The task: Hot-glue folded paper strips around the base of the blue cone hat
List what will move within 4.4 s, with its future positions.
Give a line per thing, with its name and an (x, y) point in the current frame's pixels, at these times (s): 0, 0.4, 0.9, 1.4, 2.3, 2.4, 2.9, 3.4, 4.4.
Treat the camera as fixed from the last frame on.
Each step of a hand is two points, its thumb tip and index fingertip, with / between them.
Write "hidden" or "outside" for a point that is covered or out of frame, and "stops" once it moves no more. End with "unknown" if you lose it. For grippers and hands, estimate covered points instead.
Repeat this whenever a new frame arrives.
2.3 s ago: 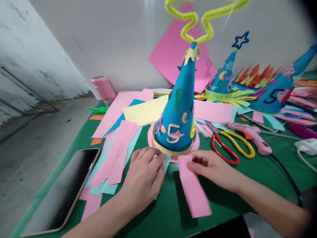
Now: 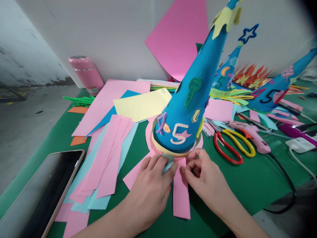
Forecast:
folded pink paper strip: (181, 189) (180, 188) (181, 187) (181, 188) (179, 190) (179, 190) (176, 187) (174, 182) (174, 183)
left hand: (168, 177)/(181, 165) (169, 178)/(180, 166) (166, 178)/(180, 164) (165, 179)/(180, 162) (169, 178)/(177, 159) (169, 178)/(177, 160) (170, 176)/(179, 160) (174, 178)/(182, 164) (169, 177)/(181, 161)
right hand: (185, 167)/(189, 161) (185, 167)/(189, 160) (187, 165)/(190, 158) (190, 169)/(179, 164) (190, 170)/(181, 165) (190, 171)/(181, 165) (189, 169)/(181, 162) (194, 174)/(185, 168) (197, 171)/(187, 163)

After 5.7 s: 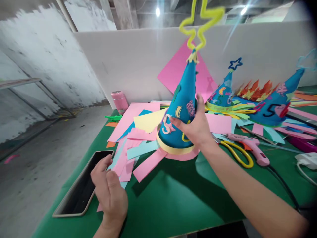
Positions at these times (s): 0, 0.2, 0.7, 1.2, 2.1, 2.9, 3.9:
blue cone hat with yellow pipe-cleaner star: (181, 114) (179, 124) (176, 127) stops
left hand: (112, 172)/(112, 156) (143, 173)/(146, 160) (166, 171)/(164, 158) (166, 172)/(165, 156) (166, 171)/(165, 157) (137, 162)/(136, 166) (132, 149)/(123, 153)
right hand: (172, 119)/(197, 90) (168, 129)/(194, 106) (190, 136)/(207, 113) (201, 142)/(210, 126) (203, 142)/(206, 130) (205, 141)/(211, 129) (204, 141)/(209, 129)

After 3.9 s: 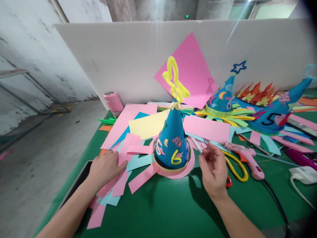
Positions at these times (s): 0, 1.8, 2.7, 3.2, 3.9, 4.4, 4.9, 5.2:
light blue paper strip: hidden (128, 183) (137, 140) (143, 160) (158, 210) (175, 195) (180, 189) (187, 187)
right hand: (201, 158)/(208, 145) (197, 158)/(202, 145) (195, 158)/(200, 145) (197, 169)/(201, 152) outside (178, 208)/(184, 224) (184, 206)/(180, 214) (182, 196)/(182, 201)

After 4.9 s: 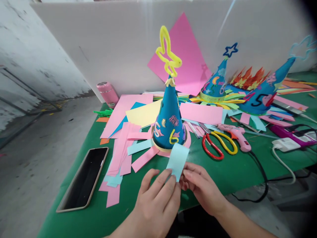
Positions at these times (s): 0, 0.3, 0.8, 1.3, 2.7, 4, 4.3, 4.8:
light blue paper strip: (177, 162) (183, 160) (177, 169) (180, 188) (184, 194) (182, 171) (185, 168) (184, 166)
left hand: (176, 194)/(181, 188) (171, 187)/(179, 180) (169, 181)/(181, 181) (178, 171)/(176, 163) (176, 170)/(182, 174) (186, 173)/(186, 186) (186, 174)/(190, 185) (185, 173)/(187, 183)
right hand: (180, 171)/(177, 178) (179, 166)/(179, 170) (183, 167)/(185, 182) (178, 172)/(187, 180) (181, 169)/(183, 172) (184, 154)/(186, 160) (188, 148)/(189, 155) (188, 146)/(189, 151)

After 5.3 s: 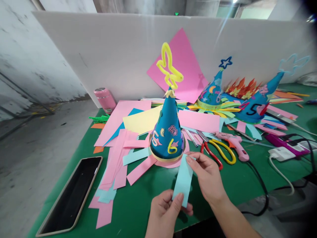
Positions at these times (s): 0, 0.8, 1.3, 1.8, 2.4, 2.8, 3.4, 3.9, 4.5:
light blue paper strip: (183, 180) (183, 183) (183, 182) (182, 181) (178, 183) (179, 191) (179, 205) (179, 204) (183, 175)
right hand: (188, 158)/(186, 161) (186, 160)/(183, 163) (184, 160)/(183, 161) (184, 159)/(183, 160) (182, 157)/(182, 157) (180, 171)/(180, 174) (179, 177)/(180, 184) (178, 175)/(183, 185) (188, 155)/(192, 164)

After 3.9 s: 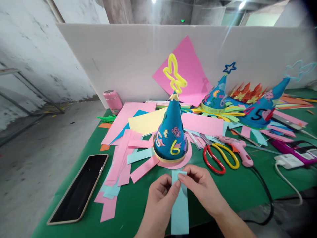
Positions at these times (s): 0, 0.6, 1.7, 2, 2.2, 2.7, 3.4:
light blue paper strip: (180, 202) (185, 175) (196, 183) (196, 180) (197, 180) (199, 189) (177, 202)
left hand: (182, 181)/(176, 193) (190, 189)/(187, 200) (192, 202)/(195, 221) (196, 198)/(196, 212) (195, 199)/(195, 213) (189, 206)/(185, 193) (180, 184)/(171, 194)
right hand: (180, 174)/(185, 185) (190, 156)/(194, 165) (203, 162)/(206, 171) (203, 162)/(205, 168) (204, 162)/(206, 168) (201, 167)/(203, 175) (182, 179)/(188, 188)

